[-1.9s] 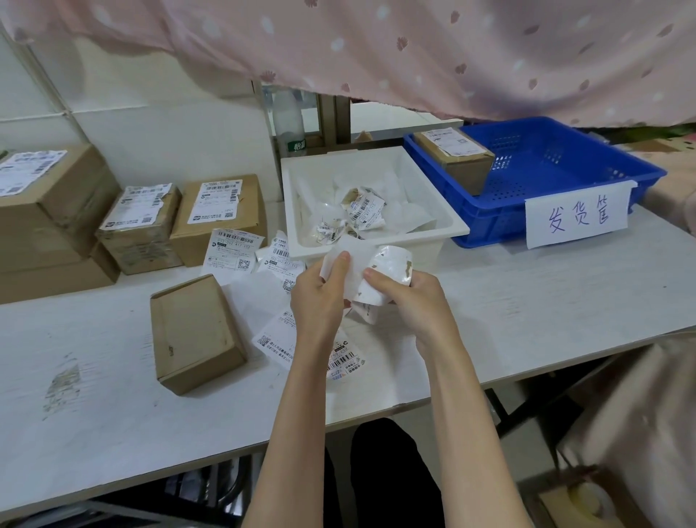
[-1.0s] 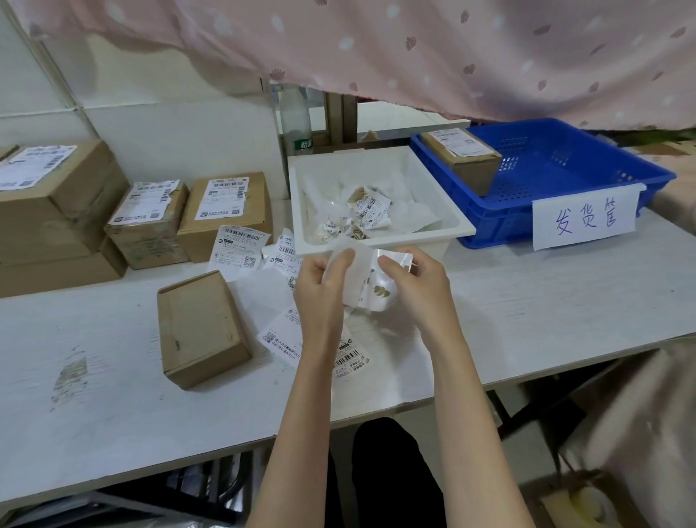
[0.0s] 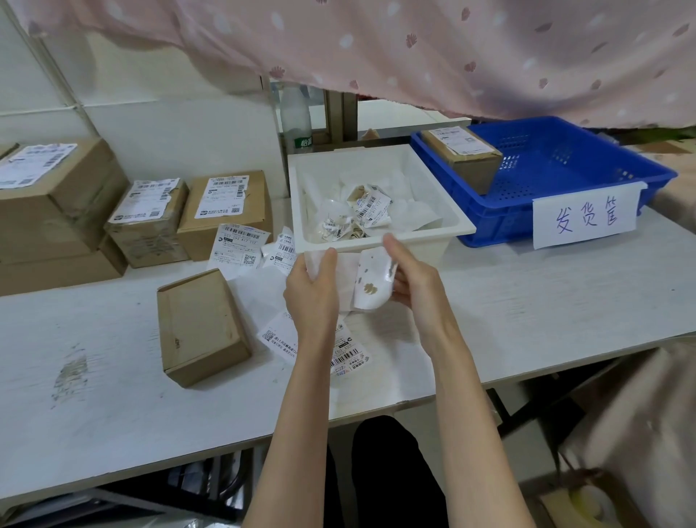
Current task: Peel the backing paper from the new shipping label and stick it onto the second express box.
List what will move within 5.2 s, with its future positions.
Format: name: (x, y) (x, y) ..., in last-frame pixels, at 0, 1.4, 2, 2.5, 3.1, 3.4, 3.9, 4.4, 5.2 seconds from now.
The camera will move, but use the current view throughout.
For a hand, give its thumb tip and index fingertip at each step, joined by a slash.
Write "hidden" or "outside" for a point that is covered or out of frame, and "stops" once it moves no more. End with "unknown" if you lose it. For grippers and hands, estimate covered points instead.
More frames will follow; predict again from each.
white printed shipping label: (374, 279) (390, 280) (384, 283) (393, 282) (386, 279) (370, 286) (371, 276) (393, 266) (392, 260)
translucent white backing paper: (339, 278) (337, 260) (344, 265) (347, 274) (342, 271) (333, 271) (330, 273) (351, 242) (328, 240)
left hand: (336, 241)/(333, 249) (342, 257)/(341, 259) (353, 250)/(350, 269) (334, 251)/(341, 250) (326, 247)/(327, 255) (319, 252)/(319, 260) (311, 252)/(311, 264) (361, 247)/(352, 267) (325, 249)/(334, 266)
right hand: (381, 235)/(359, 263) (400, 237)/(384, 252) (376, 265)/(376, 262) (393, 261)/(388, 259) (385, 254)/(371, 255) (349, 273)/(344, 302) (331, 312)/(344, 286) (359, 283)/(361, 277) (360, 261)/(351, 282)

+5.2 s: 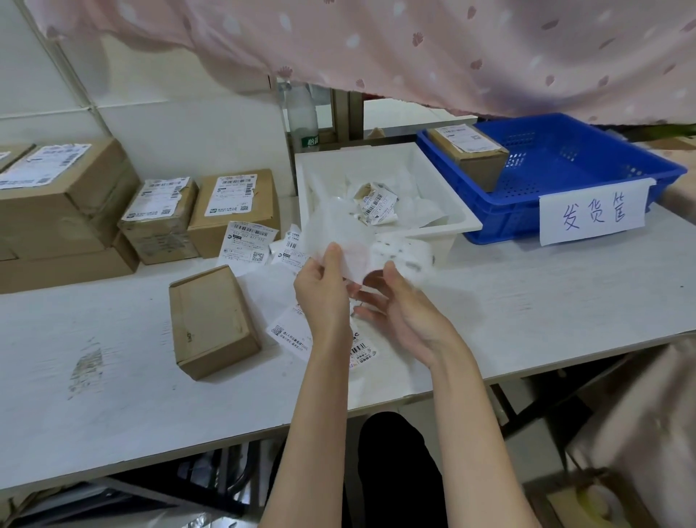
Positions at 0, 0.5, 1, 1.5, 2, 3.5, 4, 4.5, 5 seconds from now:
white printed shipping label: (399, 256) (394, 247) (382, 248) (382, 239) (394, 244) (361, 251) (358, 252) stops
translucent white backing paper: (336, 236) (333, 249) (338, 245) (332, 245) (351, 229) (328, 244) (320, 251) stops
left hand: (333, 246)/(342, 261) (371, 245)/(357, 272) (349, 248)/(351, 265) (344, 250)/(340, 266) (356, 245)/(356, 275) (327, 248)/(345, 239) (325, 254)/(338, 253) (320, 260)/(357, 253) (307, 254)/(318, 249)
right hand: (368, 256)/(358, 277) (374, 258)/(368, 280) (381, 257)/(393, 272) (398, 224)/(375, 269) (375, 254)/(378, 272) (359, 257)/(343, 257) (359, 258)/(351, 255) (364, 260)/(356, 248) (373, 253)/(376, 241)

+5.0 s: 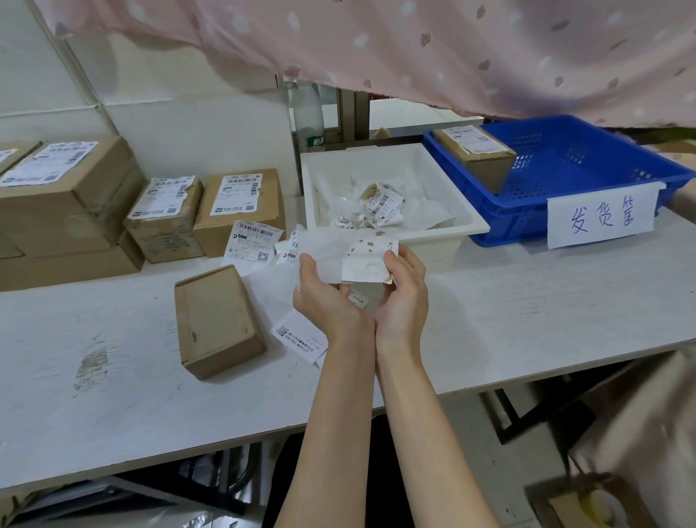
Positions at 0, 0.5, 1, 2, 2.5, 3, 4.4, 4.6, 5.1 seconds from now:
white printed shipping label: (369, 258) (367, 243) (381, 233) (377, 234) (373, 231) (384, 248) (332, 248) (320, 242) (255, 236)
translucent white backing paper: (323, 253) (316, 244) (327, 236) (330, 242) (320, 245) (329, 257) (356, 321) stops
left hand: (314, 255)/(325, 250) (309, 239)/(322, 250) (347, 222)/(354, 235) (329, 241)/(337, 266) (325, 249)/(318, 269) (314, 252)/(311, 273) (300, 261)/(313, 238) (302, 254)/(308, 241) (236, 246)/(250, 255)
right hand: (380, 254)/(383, 243) (418, 227)/(367, 226) (350, 246)/(344, 237) (365, 251)/(366, 234) (366, 255)/(365, 240) (396, 258)/(397, 245) (334, 249)/(346, 230) (325, 229)/(339, 224) (269, 242)/(280, 237)

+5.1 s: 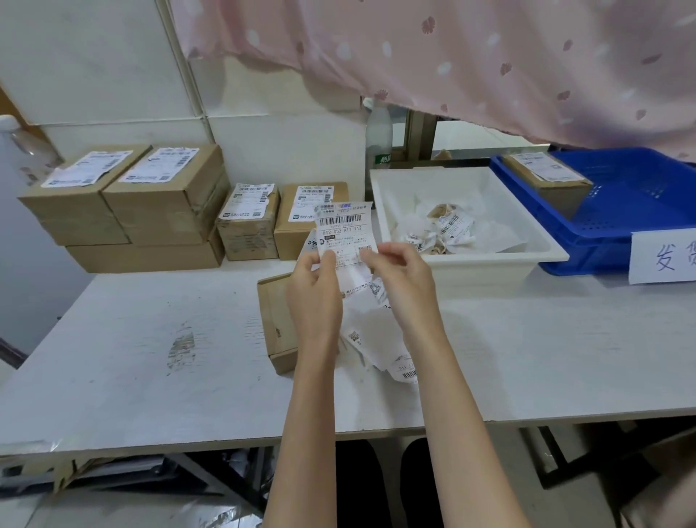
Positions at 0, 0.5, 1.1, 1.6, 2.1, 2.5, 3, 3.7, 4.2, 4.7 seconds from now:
white printed shipping label: (347, 244) (307, 265) (286, 293) (287, 296) (291, 304) stops
left hand: (328, 252)/(340, 262) (278, 266)/(287, 274) (263, 301)/(251, 295) (263, 307)/(264, 299) (266, 304)/(280, 287) (266, 302)/(281, 288) (266, 293)/(260, 285) (264, 278)/(273, 279) (255, 278)/(264, 276) (273, 283)/(248, 273)
right hand: (361, 251)/(369, 247) (325, 277)/(329, 272) (302, 296)/(311, 289) (303, 302)/(309, 300) (305, 298)/(305, 291) (307, 300)/(306, 291) (304, 288)/(309, 281) (303, 267)/(302, 281) (289, 268)/(303, 286) (286, 283)/(314, 264)

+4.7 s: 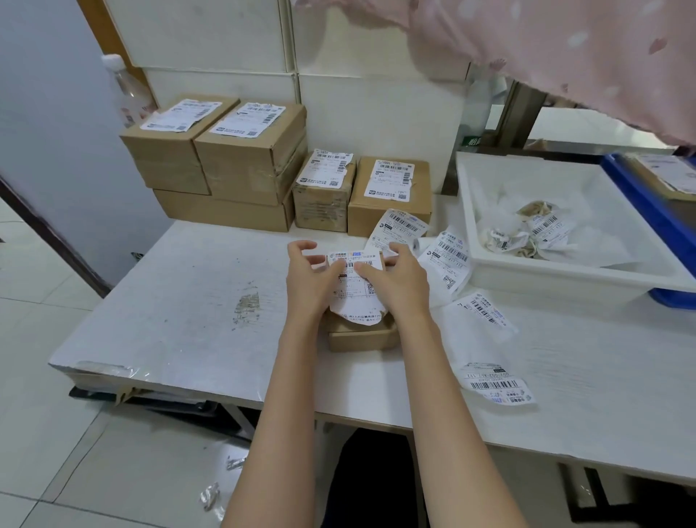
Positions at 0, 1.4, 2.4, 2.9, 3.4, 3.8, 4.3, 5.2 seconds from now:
white printed shipping label: (357, 287) (354, 284) (359, 284) (360, 283) (358, 285) (354, 299) (355, 301) (357, 306)
small flat brown cardboard box: (361, 302) (357, 298) (362, 297) (362, 296) (360, 298) (357, 310) (357, 313) (359, 318)
left hand: (343, 259)/(319, 243) (360, 307)/(328, 271) (351, 322)/(348, 279) (341, 326)/(352, 277) (331, 291)/(326, 273) (336, 270)/(337, 268) (326, 259)/(332, 272) (338, 260)/(337, 271)
right hand: (357, 260)/(385, 246) (379, 284)/(366, 257) (386, 306)/(386, 266) (363, 319)/(387, 275) (371, 289)/(390, 264) (350, 288)/(370, 262) (369, 253)/(377, 264) (387, 253)/(382, 271)

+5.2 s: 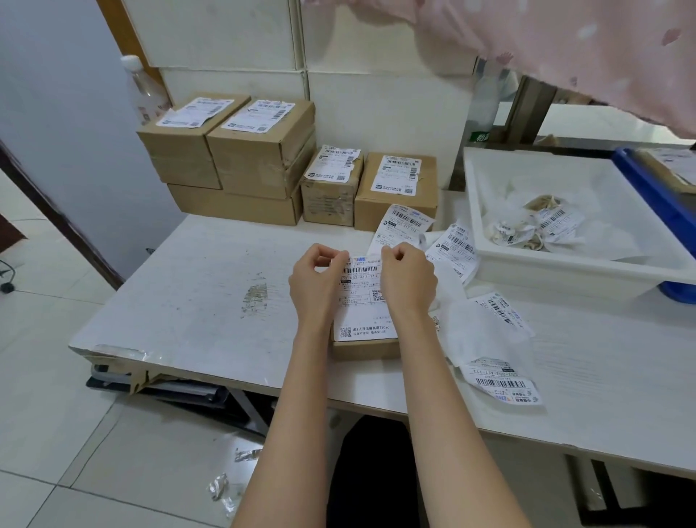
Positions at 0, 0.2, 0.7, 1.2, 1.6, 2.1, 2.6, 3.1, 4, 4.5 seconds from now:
white printed shipping label: (362, 297) (362, 297) (362, 298) (362, 299) (363, 295) (362, 280) (363, 276) (364, 278) (359, 293) (351, 283)
small flat brown cardboard box: (364, 308) (364, 308) (364, 309) (364, 309) (365, 306) (365, 291) (363, 288) (364, 290) (361, 305) (352, 294)
left hand: (344, 251)/(343, 262) (344, 252)/(348, 260) (354, 258)/(357, 259) (350, 265)/(350, 261) (347, 266)/(338, 263) (340, 273)/(336, 258) (350, 290)/(338, 253) (346, 292)/(343, 263) (348, 271)/(331, 248) (342, 273)/(330, 274)
right hand: (392, 245)/(387, 263) (373, 243)/(383, 261) (367, 249)/(383, 261) (381, 258)/(383, 258) (382, 255)/(387, 260) (383, 266)/(384, 244) (345, 297)/(389, 245) (372, 312)/(387, 258) (359, 280)/(384, 273) (356, 271)/(367, 265)

